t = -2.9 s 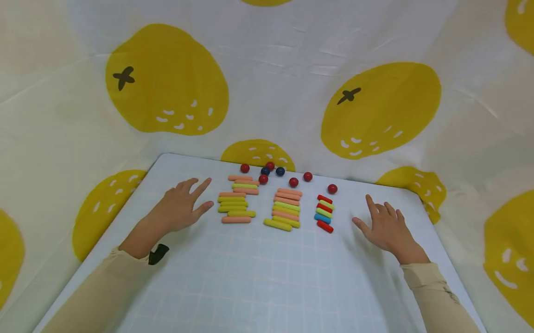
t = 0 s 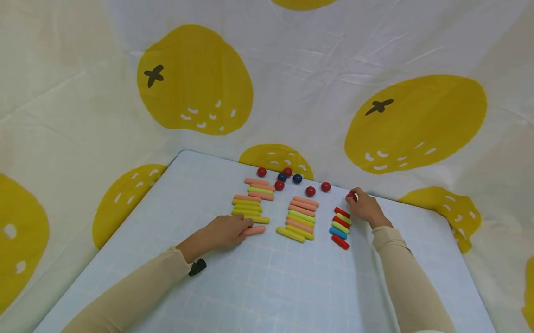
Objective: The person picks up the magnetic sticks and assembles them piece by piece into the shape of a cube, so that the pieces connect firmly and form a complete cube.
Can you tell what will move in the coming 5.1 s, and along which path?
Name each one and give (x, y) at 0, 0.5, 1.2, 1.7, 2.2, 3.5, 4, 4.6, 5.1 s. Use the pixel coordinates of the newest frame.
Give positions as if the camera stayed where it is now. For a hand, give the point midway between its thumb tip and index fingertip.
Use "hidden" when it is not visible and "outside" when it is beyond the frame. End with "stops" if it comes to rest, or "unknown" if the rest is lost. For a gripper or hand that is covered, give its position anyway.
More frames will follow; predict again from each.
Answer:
pink magnetic stick: (253, 231) (263, 225) (268, 227) (272, 229) (270, 229) (267, 259) (264, 264) (256, 266) (255, 266)
red magnetic ball: (351, 196) (328, 189) (294, 200) (283, 207) (280, 210) (269, 231) (268, 237) (262, 237) (260, 238)
left hand: (249, 236) (261, 232) (266, 236) (269, 238) (270, 238) (271, 233) (270, 239) (264, 240) (263, 241)
right hand: (350, 198) (326, 189) (289, 200) (279, 209) (274, 214) (284, 224) (305, 234) (297, 243) (294, 244)

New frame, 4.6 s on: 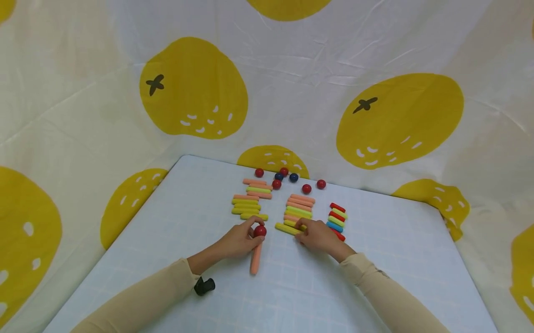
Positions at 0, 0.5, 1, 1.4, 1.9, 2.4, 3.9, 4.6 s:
pink magnetic stick: (255, 258) (254, 258) (254, 259) (254, 259) (254, 259) (255, 262) (252, 270) (250, 270)
red magnetic ball: (260, 231) (259, 232) (259, 233) (258, 233) (258, 233) (259, 235) (258, 243) (256, 243)
yellow magnetic stick: (289, 229) (286, 230) (286, 224) (284, 229) (281, 235) (279, 237) (276, 246) (276, 246)
left hand: (263, 235) (261, 235) (261, 235) (261, 236) (261, 236) (262, 239) (265, 250) (264, 251)
right hand: (294, 237) (291, 239) (293, 234) (291, 237) (288, 243) (287, 244) (286, 248) (309, 189)

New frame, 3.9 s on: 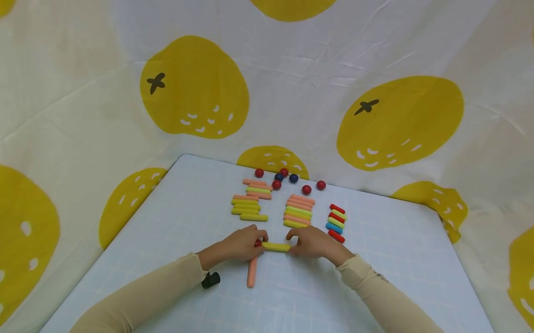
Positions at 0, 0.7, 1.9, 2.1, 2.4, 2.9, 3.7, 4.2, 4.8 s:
pink magnetic stick: (252, 271) (250, 271) (250, 271) (250, 271) (250, 271) (250, 271) (250, 271) (261, 289) (284, 294)
red magnetic ball: (258, 243) (256, 244) (255, 242) (256, 242) (256, 242) (256, 241) (257, 242) (253, 260) (259, 288)
yellow magnetic stick: (276, 247) (277, 247) (277, 247) (277, 247) (277, 247) (277, 247) (277, 247) (270, 251) (262, 264)
red magnetic ball: (306, 190) (306, 190) (306, 185) (307, 185) (305, 204) (298, 241) (297, 249) (288, 240) (264, 240)
left hand: (265, 251) (264, 252) (263, 251) (264, 251) (263, 252) (263, 251) (263, 252) (261, 264) (264, 272)
right hand: (287, 249) (309, 190) (305, 187) (305, 188) (302, 207) (294, 245) (294, 256) (284, 247) (264, 245)

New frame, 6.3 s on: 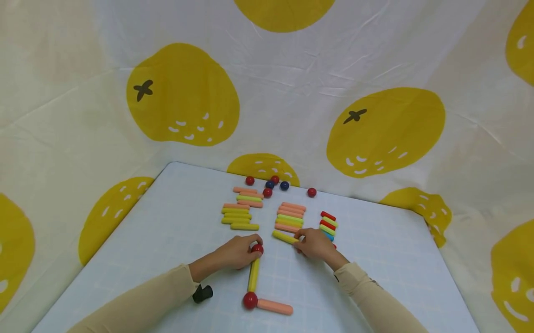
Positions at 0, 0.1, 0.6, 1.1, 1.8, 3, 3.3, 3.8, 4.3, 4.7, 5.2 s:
red magnetic ball: (257, 250) (258, 249) (257, 248) (257, 248) (257, 249) (255, 248) (254, 248) (251, 247) (246, 246) stops
yellow magnetic stick: (286, 238) (286, 239) (281, 246) (277, 251) (277, 255) (273, 248) stops
red magnetic ball: (311, 192) (311, 192) (311, 192) (311, 192) (311, 192) (311, 192) (312, 192) (311, 190) (307, 188) (304, 201) (299, 230)
right hand: (293, 247) (294, 247) (289, 253) (286, 258) (284, 263) (315, 196) (316, 194) (311, 193) (306, 189) (302, 204) (296, 234)

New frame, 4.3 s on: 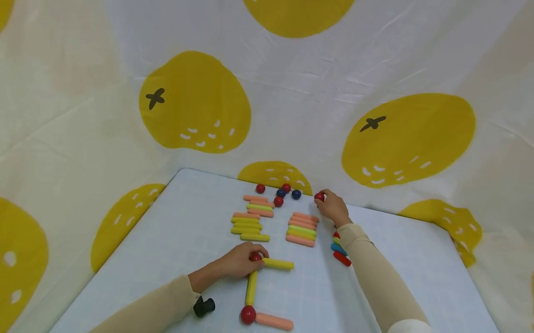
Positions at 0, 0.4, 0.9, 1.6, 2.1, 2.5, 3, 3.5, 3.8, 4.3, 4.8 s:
pink magnetic stick: (275, 322) (275, 322) (275, 322) (275, 322) (275, 322) (275, 322) (275, 322) (278, 319) (293, 305) (300, 296) (298, 291)
red magnetic ball: (248, 314) (248, 314) (248, 314) (248, 314) (248, 314) (248, 314) (248, 314) (253, 318) (274, 322) (296, 324) (295, 319)
yellow magnetic stick: (251, 288) (251, 288) (251, 288) (251, 288) (251, 288) (251, 288) (251, 288) (253, 289) (258, 298) (271, 314) (269, 311)
red magnetic ball: (255, 257) (255, 256) (256, 255) (256, 255) (257, 255) (258, 256) (258, 255) (254, 254) (243, 270) (245, 303) (243, 303)
yellow magnetic stick: (279, 264) (279, 264) (279, 264) (279, 264) (281, 268) (281, 269) (281, 268) (276, 263) (262, 262) (254, 278) (250, 279)
red magnetic ball: (320, 197) (316, 212) (311, 243) (305, 263) (302, 267) (301, 273) (301, 272) (297, 264) (281, 251) (263, 257) (263, 256)
left hand: (266, 266) (266, 266) (266, 266) (266, 265) (267, 265) (267, 266) (266, 265) (258, 263) (249, 273) (250, 293) (260, 260)
right hand: (318, 199) (314, 215) (307, 246) (300, 269) (296, 271) (296, 278) (297, 288) (286, 323) (297, 303) (298, 287) (300, 284)

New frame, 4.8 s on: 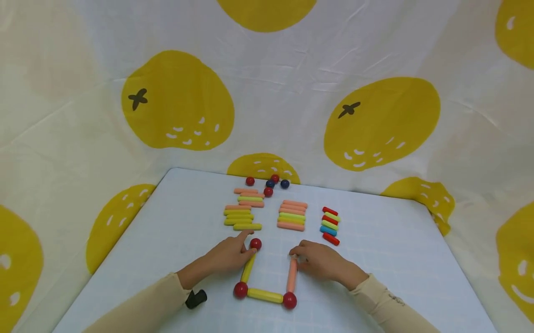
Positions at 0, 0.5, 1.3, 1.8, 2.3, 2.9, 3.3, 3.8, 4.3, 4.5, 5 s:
pink magnetic stick: (290, 226) (290, 226) (290, 226) (289, 228) (284, 230) (271, 241) stops
right hand: (292, 266) (308, 217) (299, 229) (296, 232) (291, 236) (280, 247) (278, 250) (277, 249) (277, 249) (279, 237) (285, 193)

